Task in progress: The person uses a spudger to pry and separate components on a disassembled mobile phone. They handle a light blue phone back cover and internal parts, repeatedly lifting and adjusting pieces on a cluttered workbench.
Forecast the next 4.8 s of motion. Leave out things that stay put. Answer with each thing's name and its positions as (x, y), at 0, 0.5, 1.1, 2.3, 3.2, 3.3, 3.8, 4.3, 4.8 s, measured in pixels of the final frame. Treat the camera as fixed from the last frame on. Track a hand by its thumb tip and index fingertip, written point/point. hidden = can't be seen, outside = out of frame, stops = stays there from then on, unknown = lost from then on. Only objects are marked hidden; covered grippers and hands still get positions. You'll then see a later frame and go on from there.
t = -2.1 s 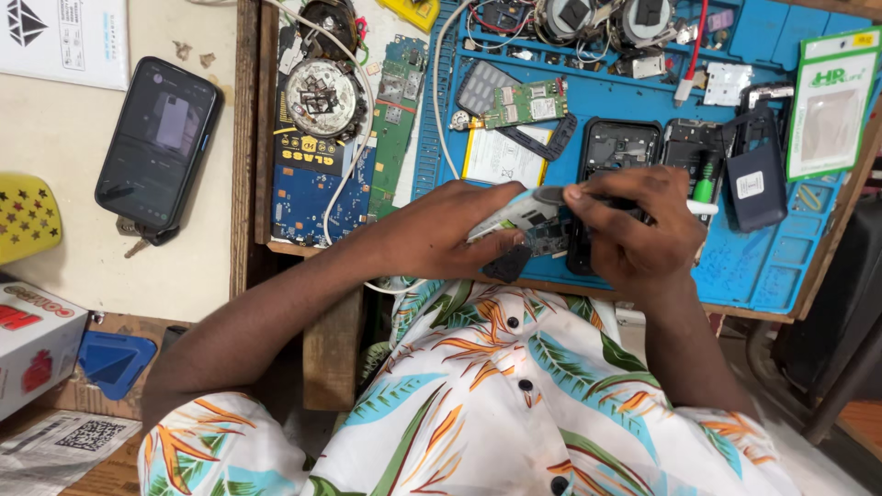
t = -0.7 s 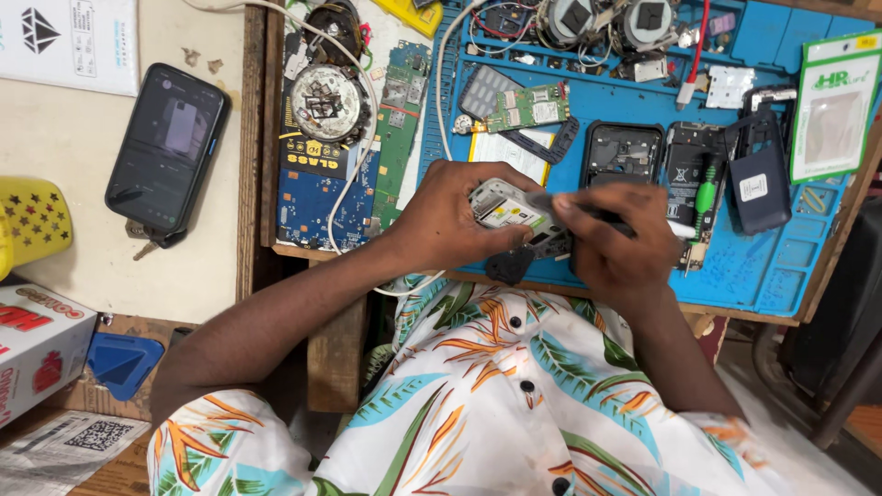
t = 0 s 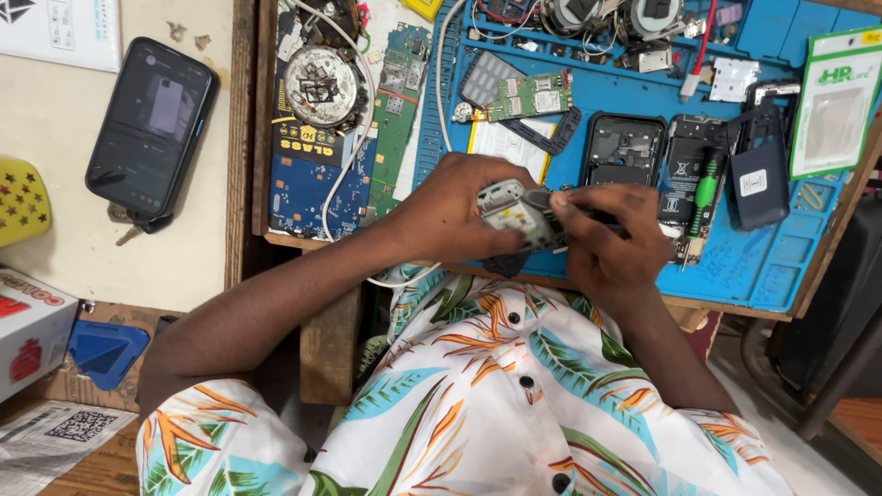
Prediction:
grey-white feature phone body: (521, 216) (508, 199) (515, 181) (506, 183) (507, 195) (499, 189) (520, 194) (514, 190) (508, 188)
grey and white toothbrush: (601, 215) (624, 201) (623, 212) (637, 204) (607, 215) (617, 210) (610, 201) (621, 205) (614, 200)
left hand: (521, 240)/(537, 197) (530, 213)/(533, 175) (522, 205)/(560, 145) (536, 205)/(544, 110) (520, 217)/(537, 111) (525, 206)/(540, 99) (536, 216)/(543, 101) (517, 216)/(534, 92) (497, 224)/(540, 78)
right hand: (583, 213)/(552, 204) (601, 195)/(586, 187) (601, 210)/(578, 197) (604, 194)/(582, 175) (566, 207)/(542, 196) (581, 199)/(560, 188) (579, 190)/(562, 185) (593, 184)/(579, 174) (583, 190)/(559, 180)

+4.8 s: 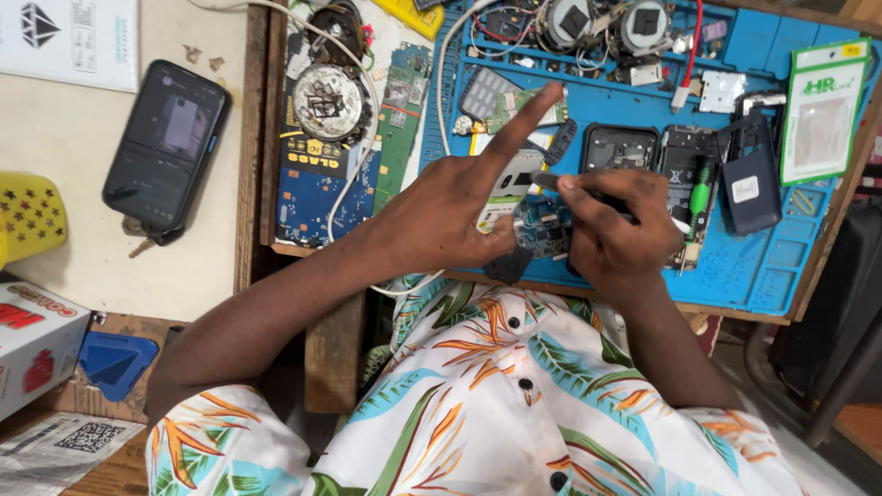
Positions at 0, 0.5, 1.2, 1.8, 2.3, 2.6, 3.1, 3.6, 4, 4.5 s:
grey-white feature phone body: (507, 193) (507, 188) (508, 190) (514, 185) (518, 191) (512, 196) (452, 109) (444, 114) (486, 66) outside
grey and white toothbrush: (612, 204) (576, 217) (604, 193) (588, 224) (607, 227) (612, 220) (571, 204) (554, 216) stops
dark navy phone back housing: (748, 174) (748, 174) (748, 174) (748, 174) (748, 174) (748, 174) (748, 174) (748, 174) (781, 175) (847, 163)
left hand: (498, 229)/(537, 86) (503, 226)/(535, 81) (501, 232)/(526, 93) (505, 228)/(532, 85) (515, 228)/(543, 97) (503, 231)/(530, 111) (474, 104)/(464, 56) (419, 68)/(449, 81) (486, 104)/(479, 12) (636, 1)/outside
right hand: (583, 195)/(558, 186) (534, 215)/(516, 203) (554, 195)/(536, 176) (543, 217)/(525, 205) (564, 209)/(552, 206) (580, 218)/(559, 200) (521, 241)/(502, 226) (722, 199)/(756, 178) (759, 223)/(785, 196) (855, 199)/(866, 172)

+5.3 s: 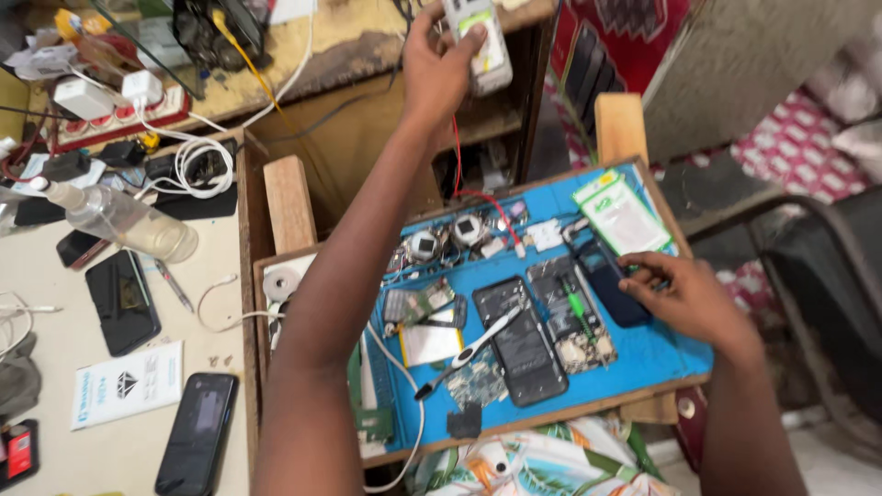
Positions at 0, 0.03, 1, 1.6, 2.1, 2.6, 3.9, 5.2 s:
grey-white feature phone body: (481, 41) (485, 21) (459, 146) (373, 287) (359, 322) (333, 334) stops
grey and white toothbrush: (469, 353) (469, 353) (469, 353) (469, 353) (469, 353) (469, 353) (470, 332) (487, 331)
light blue phone back cover: hidden hidden hidden (546, 272) (552, 294) (448, 361) (419, 375) (432, 371)
left hand: (481, 28)/(459, 6) (485, 7)/outside (459, 133)/(450, 111) (391, 301)/(378, 274) (373, 331)/(355, 297) (425, 374)/(415, 325) (381, 341)/(426, 316) (404, 343)/(441, 316)

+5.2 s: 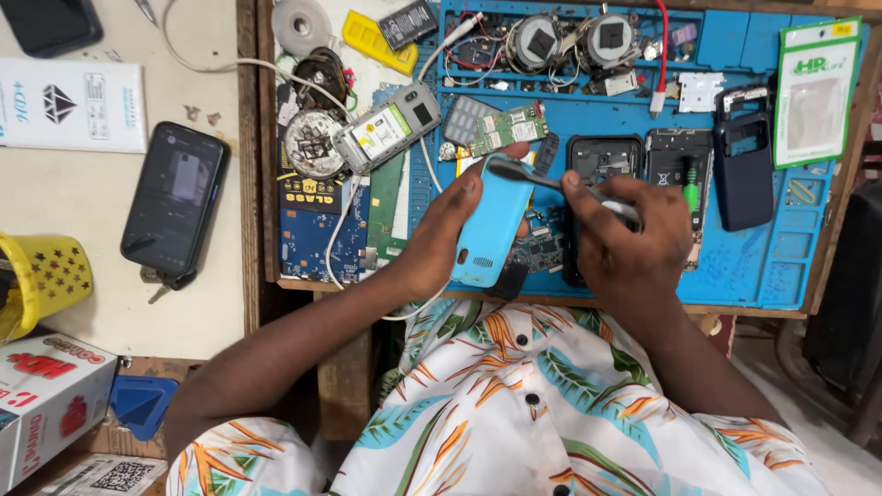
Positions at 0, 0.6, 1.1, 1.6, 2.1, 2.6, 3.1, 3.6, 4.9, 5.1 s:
grey and white toothbrush: (579, 193) (555, 231) (557, 245) (566, 231) (541, 248) (540, 247) (536, 252) (546, 253) (659, 197) (651, 209)
light blue phone back cover: (492, 223) (489, 217) (484, 206) (479, 198) (447, 162) (489, 173) (476, 170) (489, 170) (478, 244) (478, 244)
clear spray bottle: hidden hidden hidden hidden hidden hidden hidden hidden outside (454, 230)
left hand: (473, 179)/(517, 153) (463, 179)/(512, 145) (460, 169)/(505, 136) (467, 185)/(497, 137) (397, 157)/(434, 86) (431, 153)/(500, 112) (423, 148)/(483, 106) (453, 145)/(506, 114) outside (470, 216)/(451, 4)
right hand: (592, 223)/(570, 186) (586, 234)/(557, 206) (577, 243)/(550, 219) (578, 237)/(554, 207) (535, 263)/(526, 243) (576, 251)/(535, 235) (570, 255)/(531, 235) (577, 263)/(543, 244) (631, 225)/(647, 156) (603, 227)/(630, 164)

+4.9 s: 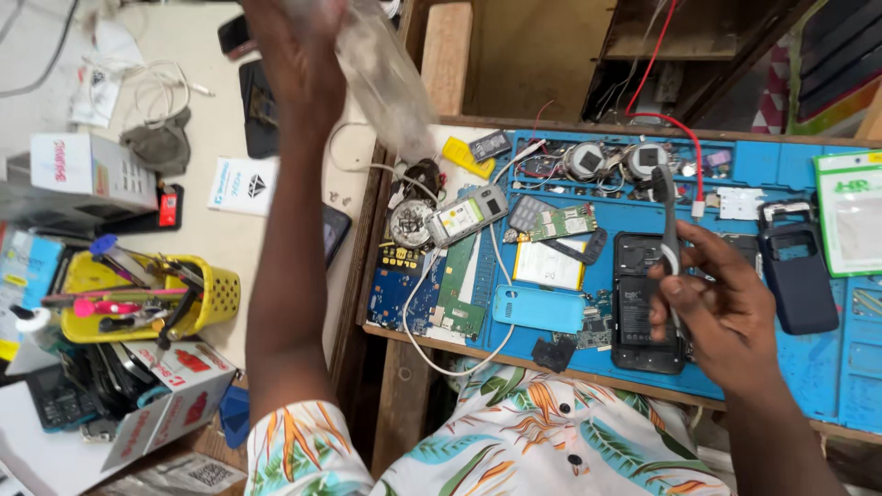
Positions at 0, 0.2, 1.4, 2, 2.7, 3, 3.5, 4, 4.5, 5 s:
grey and white toothbrush: (670, 245) (651, 250) (650, 296) (692, 269) (658, 271) (620, 287) (619, 322) (591, 315) (586, 307) (579, 325)
light blue phone back cover: (539, 309) (539, 309) (539, 309) (539, 309) (539, 309) (539, 309) (545, 312) (566, 320) (570, 319) (581, 297)
clear spray bottle: (379, 72) (521, 262) (519, 324) hidden hidden hidden hidden hidden hidden hidden
left hand: (360, 51)/outside (519, 240)/(516, 118) (563, 323)/(595, 242) unknown
right hand: (669, 285)/(678, 228) (642, 284)/(660, 231) (637, 293)/(639, 274) (691, 318)/(706, 269) (657, 299)/(664, 263) (632, 313)/(630, 281) (639, 343)/(620, 315) (615, 334)/(575, 313) (603, 332)/(567, 308) (598, 352)/(568, 323)

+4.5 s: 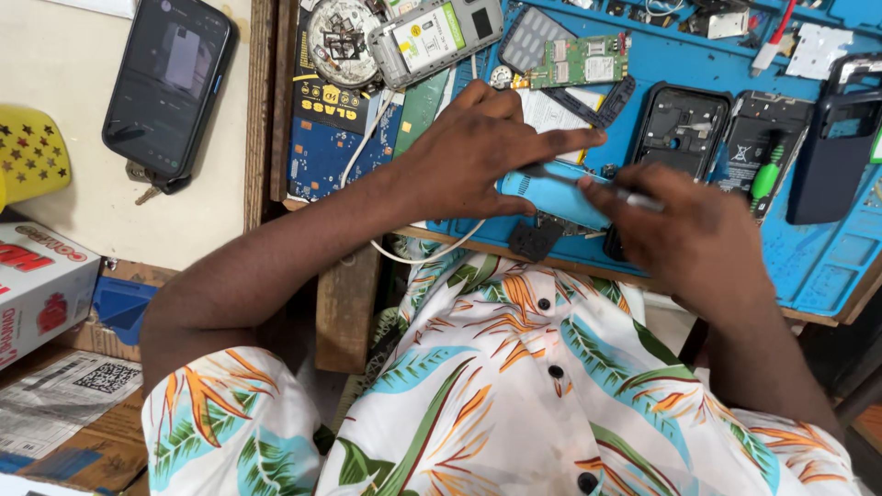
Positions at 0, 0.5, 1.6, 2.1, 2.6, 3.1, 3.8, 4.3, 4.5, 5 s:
grey and white toothbrush: (609, 190) (590, 211) (590, 215) (590, 221) (591, 227) (594, 225) outside (645, 241) (610, 229) (609, 222)
light blue phone back cover: (558, 193) (578, 163) (586, 155) (590, 154) (569, 152) (562, 146) (565, 156) (557, 157) (557, 158) (573, 144)
left hand: (526, 215)/(601, 138) (546, 205)/(590, 135) (521, 219)/(559, 159) (526, 219)/(558, 162) (530, 224)/(533, 168) (530, 224)/(529, 160) (536, 223)/(541, 156) (528, 220)/(538, 157) (522, 222)/(563, 138) (540, 204)/(558, 142)
right hand: (623, 222)/(586, 190) (607, 243)/(579, 209) (611, 249)/(587, 216) (611, 251)/(586, 216) (622, 262)/(596, 231) (607, 251)/(589, 222) outside (682, 262)/(652, 232) (631, 249)/(609, 226) (620, 249)/(593, 214)

